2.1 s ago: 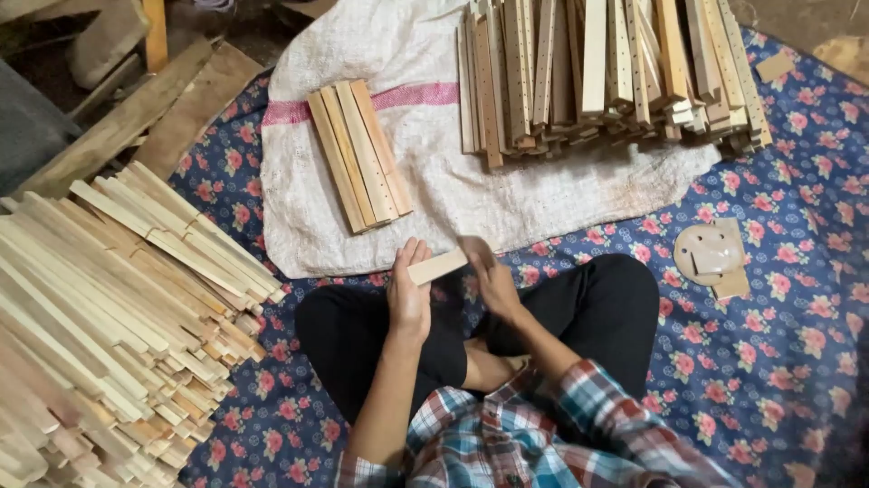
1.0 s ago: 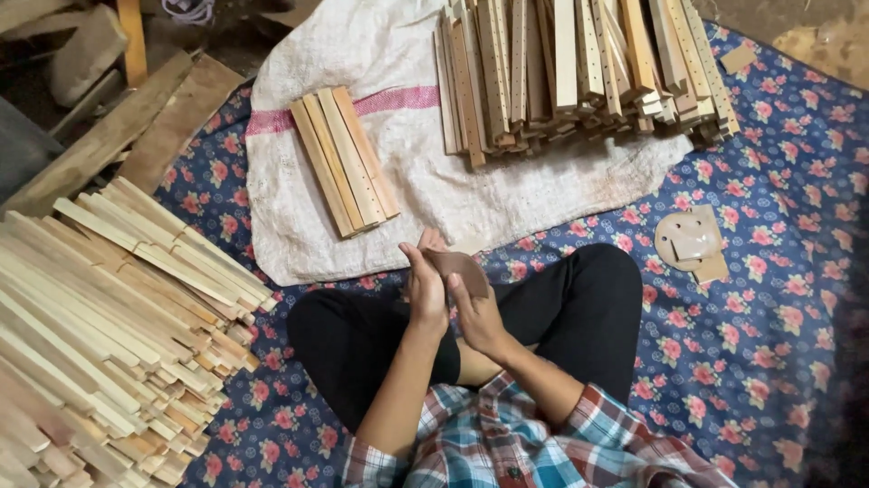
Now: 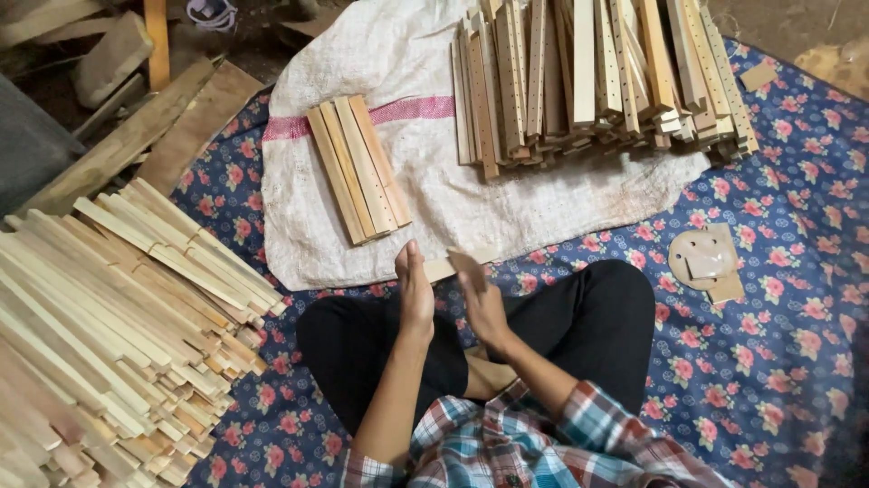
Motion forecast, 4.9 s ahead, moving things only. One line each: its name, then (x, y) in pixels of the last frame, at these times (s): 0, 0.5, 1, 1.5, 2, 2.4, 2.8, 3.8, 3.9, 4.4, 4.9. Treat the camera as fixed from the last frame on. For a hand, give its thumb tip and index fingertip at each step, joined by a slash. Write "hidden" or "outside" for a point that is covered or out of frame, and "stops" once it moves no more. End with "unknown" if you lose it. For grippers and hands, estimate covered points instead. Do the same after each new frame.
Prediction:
brown round sandpaper disc: (464, 266) (504, 244) (485, 250) (469, 276) (467, 283) (479, 260) (522, 243) (463, 267) (463, 273) (457, 279) (479, 259)
left hand: (410, 243)/(414, 241) (437, 248)/(423, 257) (436, 256)/(432, 256) (428, 258)/(426, 257) (422, 259)/(418, 255) (420, 259)/(413, 253) (424, 273)/(396, 251) (386, 254)/(398, 230) (386, 254)/(397, 230) (390, 253)/(407, 226) (396, 253)/(412, 227)
right hand: (461, 276)/(458, 299) (495, 250)/(501, 267) (481, 258)/(488, 294) (457, 270)/(445, 269) (460, 294)/(454, 271) (473, 270)/(477, 301) (514, 249)/(520, 262) (454, 271)/(462, 306) (460, 277)/(466, 308) (439, 268)/(439, 296) (472, 266)/(477, 296)

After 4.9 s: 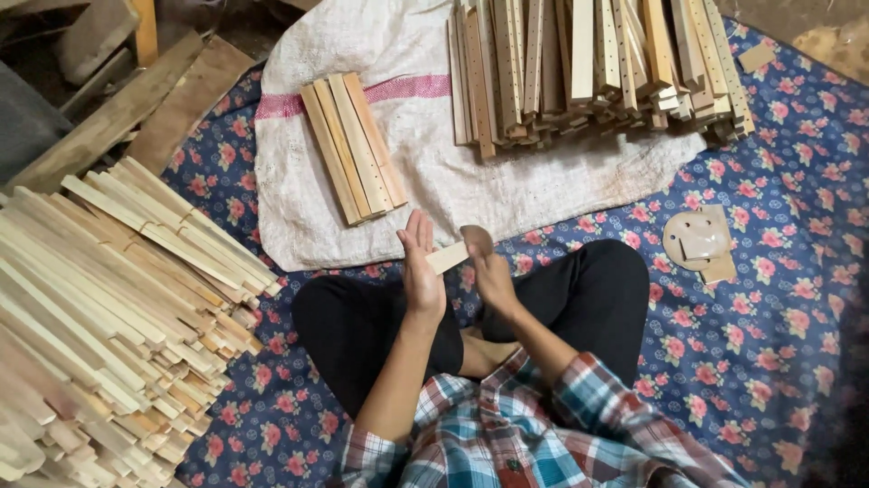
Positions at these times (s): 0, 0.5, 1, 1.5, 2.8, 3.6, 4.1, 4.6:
pale wooden slat: (448, 256) (444, 258) (444, 257) hidden (449, 267) (475, 276) (486, 248) (385, 141)
brown round sandpaper disc: (477, 241) (492, 235) (467, 244) (467, 258) (480, 277) (531, 246) (540, 270) (415, 152)
left hand: (394, 230)/(410, 206) (419, 236)/(401, 255) (447, 271)/(431, 265) (449, 272)/(443, 268) (457, 280)/(445, 271) (478, 295)/(467, 285) (492, 349)/(491, 321) (403, 208)/(398, 183)
right hand: (470, 247)/(474, 279) (487, 240)/(495, 263) (451, 232)/(460, 275) (453, 254)/(463, 298) (467, 276)/(469, 306) (534, 245)/(525, 256) (544, 272)/(504, 283) (414, 152)/(413, 167)

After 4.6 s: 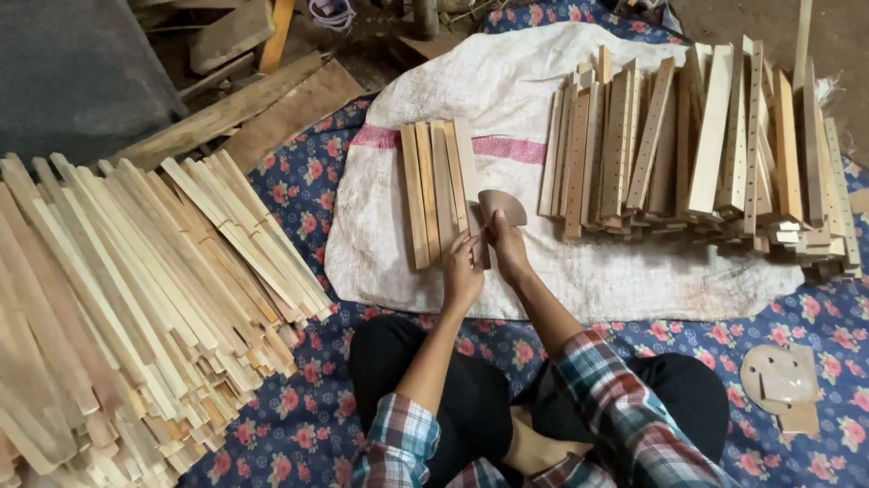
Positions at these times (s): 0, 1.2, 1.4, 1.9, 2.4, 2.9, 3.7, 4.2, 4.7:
pale wooden slat: (470, 190) (464, 170) (465, 174) (456, 176) (461, 175) (466, 174) (457, 188) stops
brown round sandpaper disc: (501, 210) (482, 195) (481, 201) (491, 204) (492, 205) (497, 205) (599, 232) (750, 314) (771, 363)
orange-toned wooden slat with holes: (577, 164) (577, 164) (577, 164) (577, 164) (577, 164) (577, 164) (575, 170) (581, 258) (587, 374)
left hand: (478, 264)/(478, 238) (482, 260)/(474, 234) (485, 268)/(472, 241) (468, 248)/(467, 234) (480, 258)/(476, 238) (485, 259)/(482, 242) (566, 238)/(550, 235) (540, 303)/(530, 283) (517, 370)/(524, 356)
right hand: (503, 211)/(493, 222) (474, 200)/(472, 216) (472, 204)/(475, 214) (485, 209)/(479, 222) (486, 209)/(482, 228) (485, 212)/(482, 232) (601, 239)/(578, 254) (759, 318)/(750, 321) (751, 378)/(773, 363)

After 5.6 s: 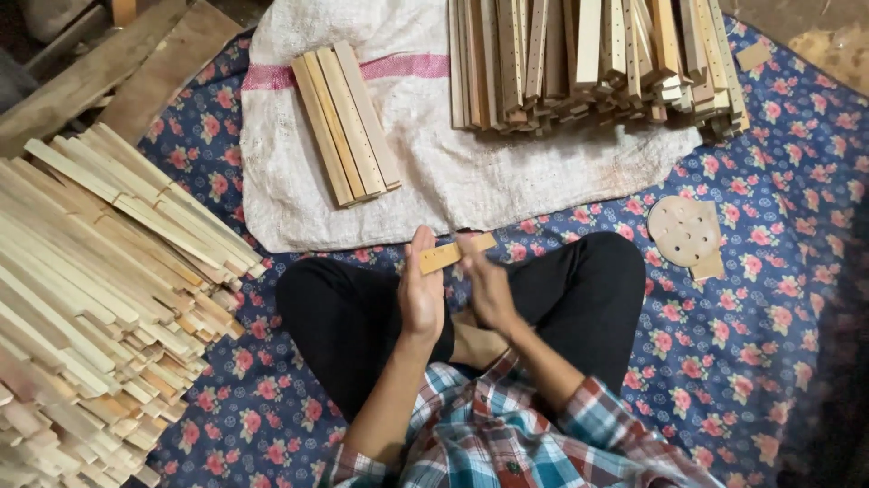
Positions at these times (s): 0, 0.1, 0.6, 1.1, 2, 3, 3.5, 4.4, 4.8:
left hand: (406, 247)/(418, 226) (405, 249)/(417, 227) (401, 247)/(415, 223) (399, 245)/(412, 221) (397, 241)/(406, 219) (401, 241)/(406, 220) (434, 240)/(409, 234) (434, 264)/(426, 263) (432, 262)/(421, 261)
right hand: (465, 260)/(455, 237) (444, 281)/(429, 254) (491, 242)/(484, 233) (430, 282)/(415, 254) (490, 242)/(485, 234) (446, 263)/(438, 239) (468, 251)/(461, 231) (450, 268)/(426, 244) (468, 257)/(448, 238)

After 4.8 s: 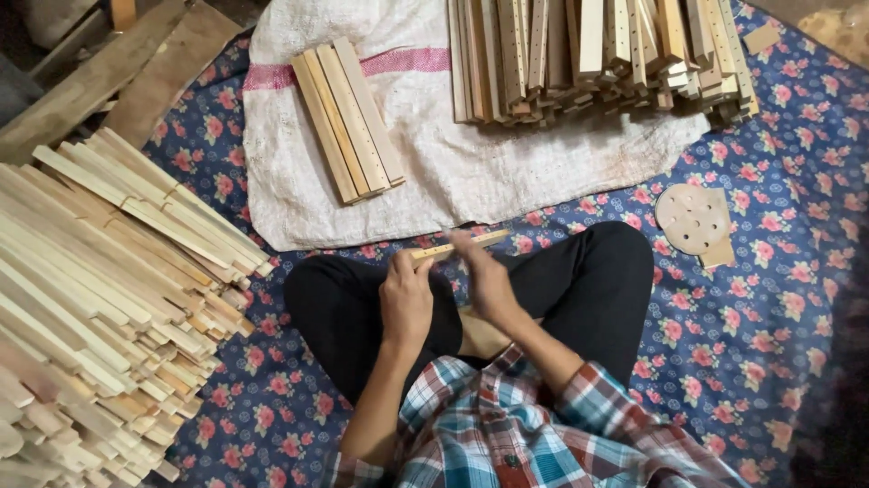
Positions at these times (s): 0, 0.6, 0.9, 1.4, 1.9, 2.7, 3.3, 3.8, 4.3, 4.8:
orange-toned wooden slat with holes: (455, 247) (443, 239) (435, 241) (433, 241) (447, 235) (446, 232) (435, 239) (425, 257) (424, 257) (440, 245)
small sandpaper piece: hidden (513, 223) (464, 228) (468, 233) (457, 230) (456, 236) (481, 227) (464, 238) hidden hidden
left hand: (429, 260)/(417, 260) (423, 256)/(415, 253) (429, 249)/(421, 245) (421, 252)/(416, 247) (444, 241)/(437, 240) (439, 238)/(429, 232) (414, 237)/(401, 234) (420, 276)/(402, 244) (419, 274)/(400, 248) (427, 265)/(407, 242)
right hand: (465, 255)/(444, 237) (520, 221)/(513, 214) (473, 240)/(466, 219) (468, 247)/(455, 222) (465, 245)/(450, 217) (465, 246)/(457, 217) (485, 237)/(476, 225) (467, 249)/(451, 232) (467, 257)/(454, 236) (438, 266)/(415, 239)

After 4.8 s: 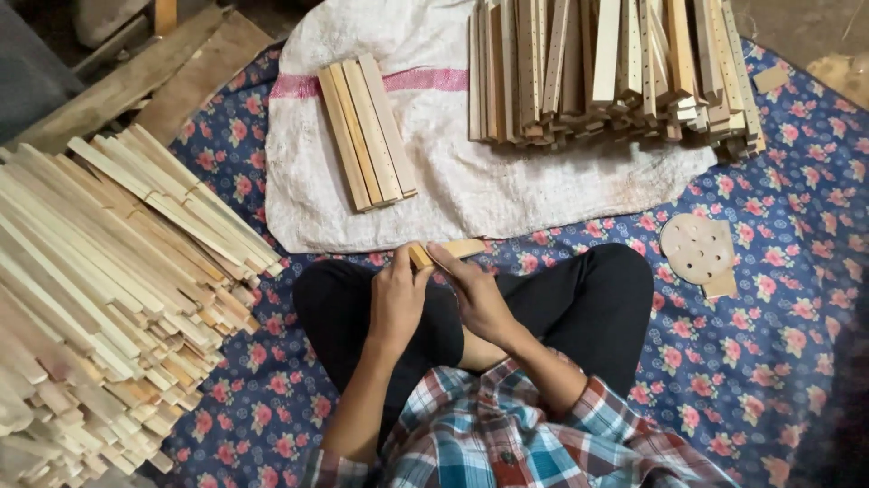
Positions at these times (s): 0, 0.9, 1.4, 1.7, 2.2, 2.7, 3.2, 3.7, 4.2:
orange-toned wooden slat with holes: (449, 252) (442, 245) (443, 248) (445, 250) (439, 249) (432, 251) (437, 249) (451, 245) (459, 237)
small sandpaper piece: hidden hidden hidden hidden hidden (457, 250) (484, 243) (472, 238) (466, 233)
left hand: (435, 270)/(417, 247) (443, 264)/(420, 247) (441, 266)/(421, 247) (438, 269)/(422, 254) (435, 267)/(412, 252) (418, 258)/(402, 249) (419, 258)/(404, 245) (442, 258)/(428, 257) (455, 248)/(444, 246)
right hand: (445, 273)/(425, 245) (466, 271)/(451, 237) (465, 272)/(451, 239) (452, 275)/(438, 237) (466, 270)/(453, 240) (467, 274)/(456, 240) (496, 249)/(485, 238) (482, 260)/(469, 230) (475, 246)/(464, 222)

